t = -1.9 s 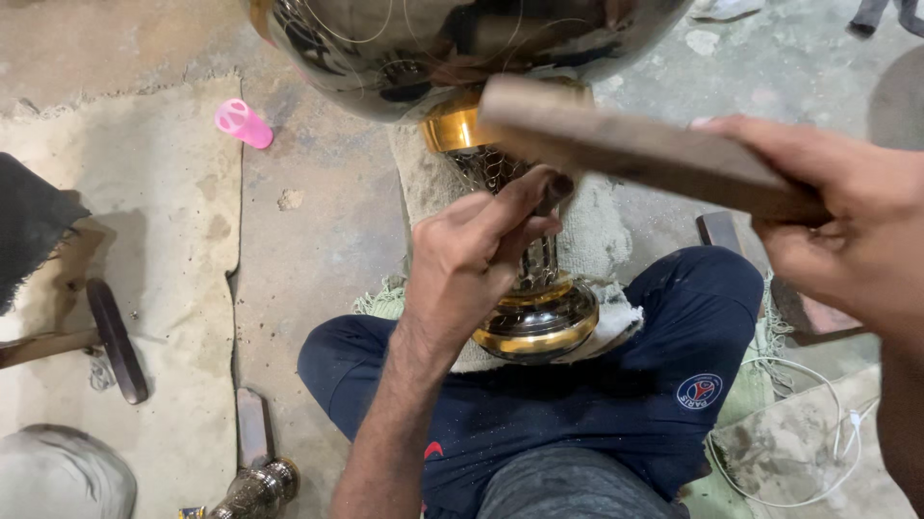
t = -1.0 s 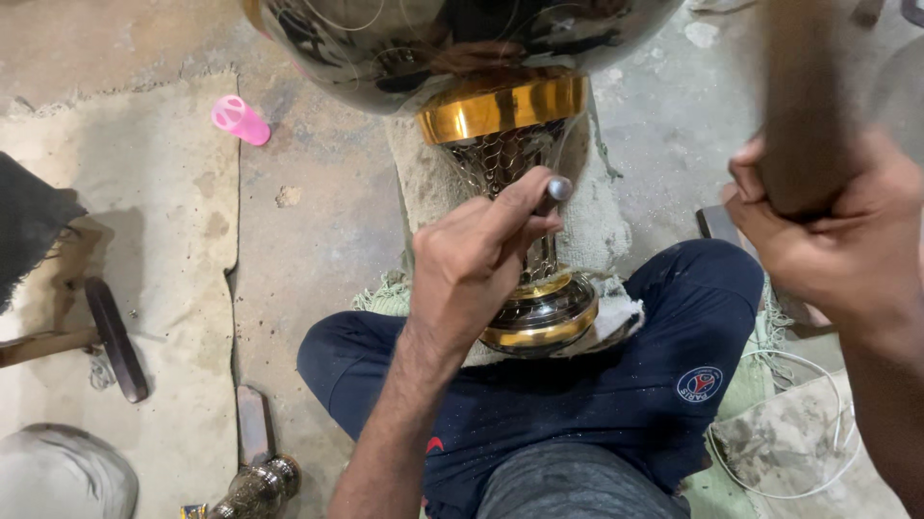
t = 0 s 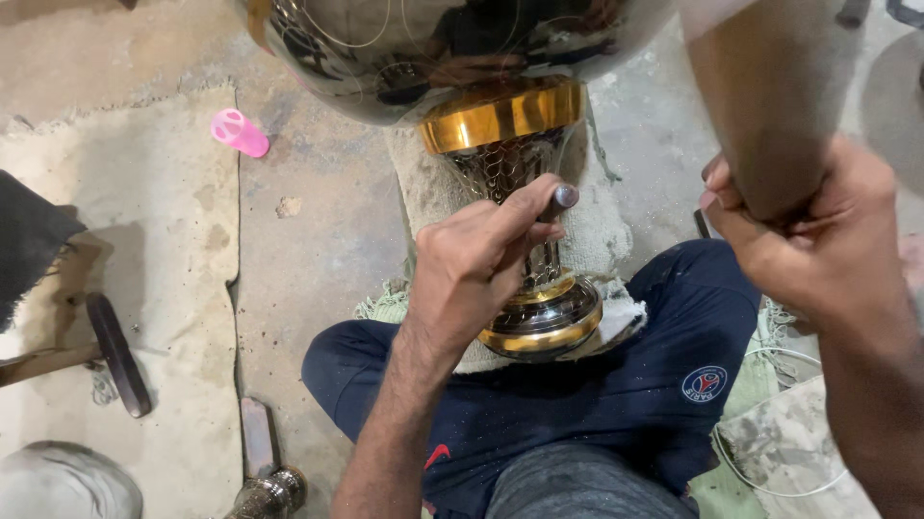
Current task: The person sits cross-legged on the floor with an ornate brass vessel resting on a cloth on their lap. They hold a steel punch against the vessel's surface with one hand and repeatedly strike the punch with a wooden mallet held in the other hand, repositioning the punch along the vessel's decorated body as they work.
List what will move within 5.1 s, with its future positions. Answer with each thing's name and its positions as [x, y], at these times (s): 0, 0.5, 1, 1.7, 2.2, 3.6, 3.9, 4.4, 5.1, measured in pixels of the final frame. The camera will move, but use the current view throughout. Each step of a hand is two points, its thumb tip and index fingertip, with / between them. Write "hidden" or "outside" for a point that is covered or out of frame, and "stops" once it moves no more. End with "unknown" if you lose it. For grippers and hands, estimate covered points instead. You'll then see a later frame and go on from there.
flat wooden mallet stick: [765, 101] [632, 168] [651, 192] [665, 216] [685, 210] [729, 239] [738, 187] [766, 238] [657, 222]
steel punch: [557, 203] [554, 209] [548, 217] [586, 213] [594, 207] [582, 218] [581, 222] [584, 229] [585, 234]
left hand: [541, 223]/[557, 177] [541, 221]/[564, 186] [537, 224]/[552, 195] [571, 233]/[596, 193] [578, 222]/[599, 186] [571, 240]/[589, 191] [567, 238]/[587, 197] [564, 244]/[586, 210] [557, 236]/[604, 213]
right hand: [742, 206]/[718, 176] [743, 202]/[721, 174] [751, 211]/[738, 193] [647, 331]/[657, 298] [714, 301]/[730, 277] [709, 290]/[734, 278] [719, 283]/[734, 271] [711, 295]/[725, 278] [710, 293]/[732, 285]

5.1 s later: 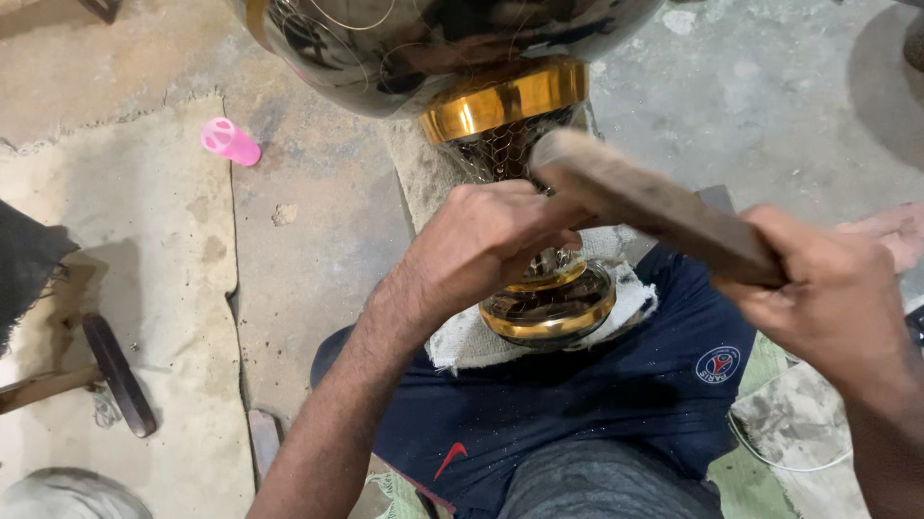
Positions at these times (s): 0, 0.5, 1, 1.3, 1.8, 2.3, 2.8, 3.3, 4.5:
flat wooden mallet stick: [657, 206] [776, 222] [790, 241] [769, 172] [674, 231] [757, 260] [703, 266] [682, 215] [672, 202]
steel punch: [588, 220] [590, 224] [432, 227] [521, 212] [615, 234] [617, 241] [619, 253] [571, 229] [560, 230]
left hand: [560, 225]/[607, 198] [559, 221]/[602, 203] [463, 230]/[446, 194] [534, 241]/[536, 200] [590, 247]/[634, 216] [589, 243]/[632, 222] [592, 261]/[637, 237] [555, 237]/[586, 208] [552, 249]/[565, 214]
right hand: [715, 273]/[736, 263] [750, 247]/[754, 228] [637, 288]/[648, 277] [668, 294]/[686, 282] [679, 325]/[692, 281] [702, 308]/[719, 290] [692, 322]/[716, 302] [709, 303]/[719, 264] [721, 262]/[727, 233]

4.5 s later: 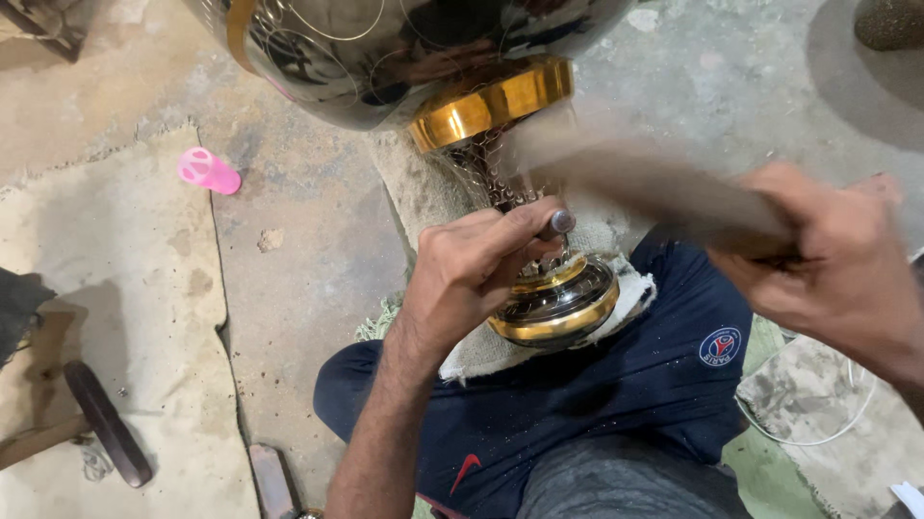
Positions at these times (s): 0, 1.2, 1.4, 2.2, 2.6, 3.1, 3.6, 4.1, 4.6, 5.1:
flat wooden mallet stick: [657, 192] [631, 222] [701, 196] [620, 17] [538, 112] [558, 102] [512, 157] [525, 197] [530, 217] [551, 178]
steel punch: [553, 228] [456, 215] [440, 213] [495, 214] [494, 215] [498, 226] [489, 229] hidden hidden hidden
left hand: [546, 248]/[557, 212] [516, 248]/[542, 224] [481, 221]/[470, 200] [509, 219]/[502, 187] [515, 222]/[504, 202] [522, 227]/[503, 199] [515, 233]/[502, 213] [508, 242]/[501, 233] [512, 250]/[500, 238] [510, 240]/[505, 227]
right hand: [710, 246]/[713, 217] [726, 217]/[714, 196] [672, 233]/[678, 210] [702, 72]/[686, 28] [698, 71]/[657, 51] [689, 64]/[641, 27] [697, 111]/[657, 81] [714, 127]/[665, 101] [697, 128]/[654, 102] [708, 110]/[672, 87]

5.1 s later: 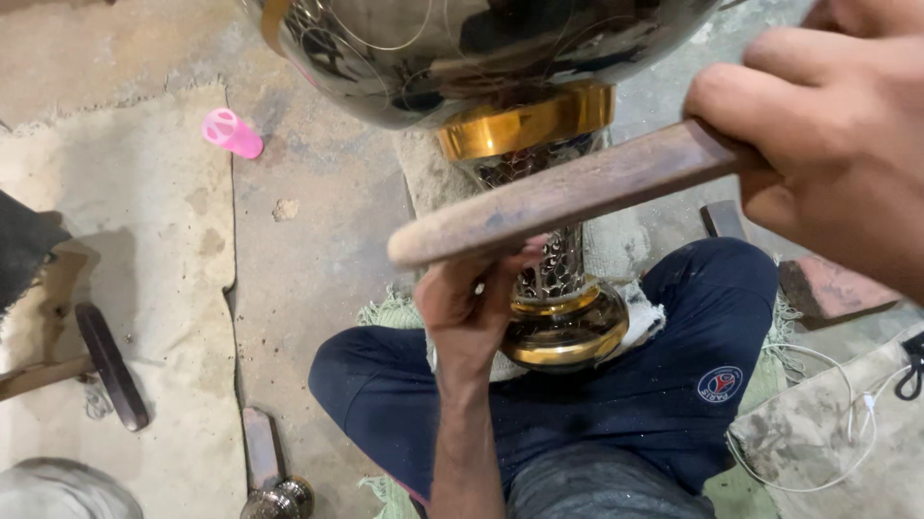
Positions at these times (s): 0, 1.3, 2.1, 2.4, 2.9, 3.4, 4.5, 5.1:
flat wooden mallet stick: [575, 192] [566, 201] [516, 244] [536, 223] [528, 172] [543, 158] [760, 81] [658, 128]
steel punch: hidden hidden hidden hidden [490, 259] [425, 247] [566, 210] [557, 219]
left hand: [523, 249]/[520, 236] [511, 262]/[504, 247] [510, 268]/[505, 254] [508, 272]/[502, 255] [515, 259]/[505, 240] [464, 249]/[433, 224] [566, 232]/[571, 190] [549, 232]/[556, 198]
right hand: [751, 145]/[716, 117] [739, 154]/[690, 124] [720, 168]/[683, 137] [723, 173]/[672, 130] [707, 133]/[692, 107] [724, 145]/[704, 101] [757, 212]/[752, 139] [736, 202]/[720, 109]

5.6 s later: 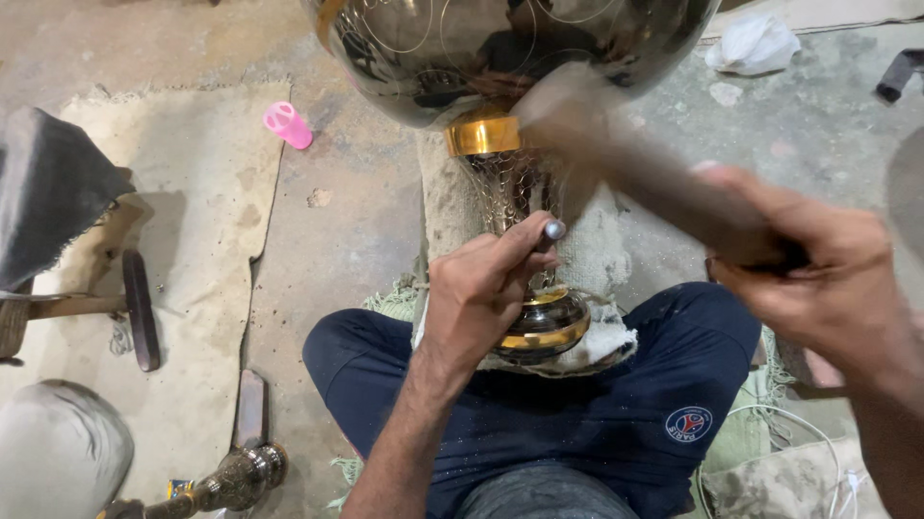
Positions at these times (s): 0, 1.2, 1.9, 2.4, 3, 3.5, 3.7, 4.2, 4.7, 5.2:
flat wooden mallet stick: [664, 180] [619, 246] [740, 207] [702, 201] [625, 244] [685, 182] [675, 191] [653, 246] [685, 262] [683, 244]
steel punch: [550, 235] hidden [574, 249] [546, 246] [552, 250] [557, 253] [556, 254] [555, 255] [573, 268] [548, 259]
left hand: [541, 257]/[548, 219] [548, 263]/[557, 244] [559, 272]/[578, 240] [547, 265]/[550, 230] [544, 266]/[554, 229] [544, 271]/[556, 238] [550, 272]/[559, 239] [554, 268]/[564, 245] [539, 274]/[584, 242] [555, 268]/[565, 241]
right hand: [721, 252]/[702, 187] [723, 257]/[696, 217] [756, 285]/[750, 214] [722, 283]/[714, 190] [704, 280]/[684, 221] [701, 273]/[690, 215] [716, 277]/[702, 222] [753, 282]/[719, 233] [755, 312]/[763, 250] [766, 324]/[736, 236]

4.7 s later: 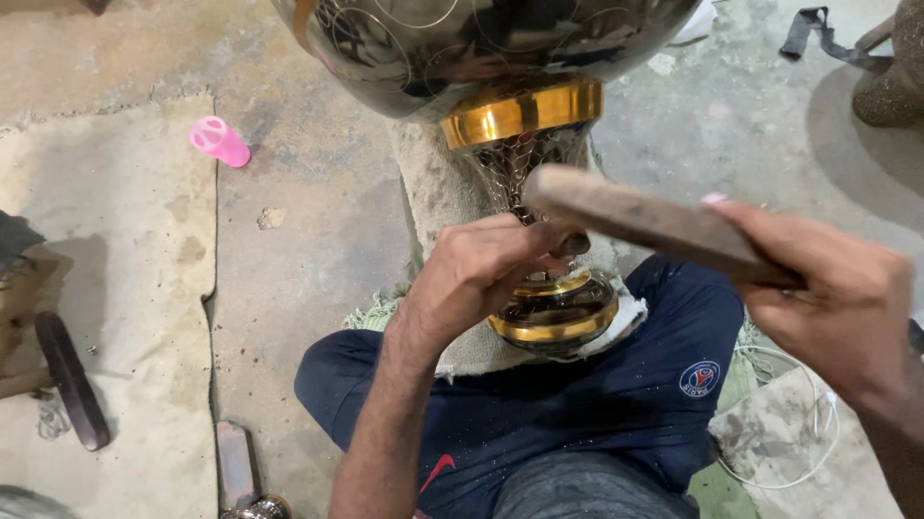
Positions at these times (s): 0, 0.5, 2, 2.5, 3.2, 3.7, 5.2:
flat wooden mallet stick: [664, 225] [660, 208] [592, 225] [592, 232] [711, 161] [576, 199] [571, 237]
steel punch: [569, 247] [541, 242] hidden hidden [518, 250] [523, 252] hidden
left hand: [532, 259]/[581, 218] [548, 250]/[556, 221] [539, 260]/[550, 240] [517, 253]/[531, 253] [536, 253]/[526, 229] [534, 256]/[524, 228] [506, 270]/[507, 264]
right hand: [734, 260]/[736, 202] [745, 270]/[709, 192] [727, 245]/[670, 171] [729, 237]/[666, 189] [632, 264]/[638, 248] [667, 203]/[669, 181] [673, 203]/[672, 193]

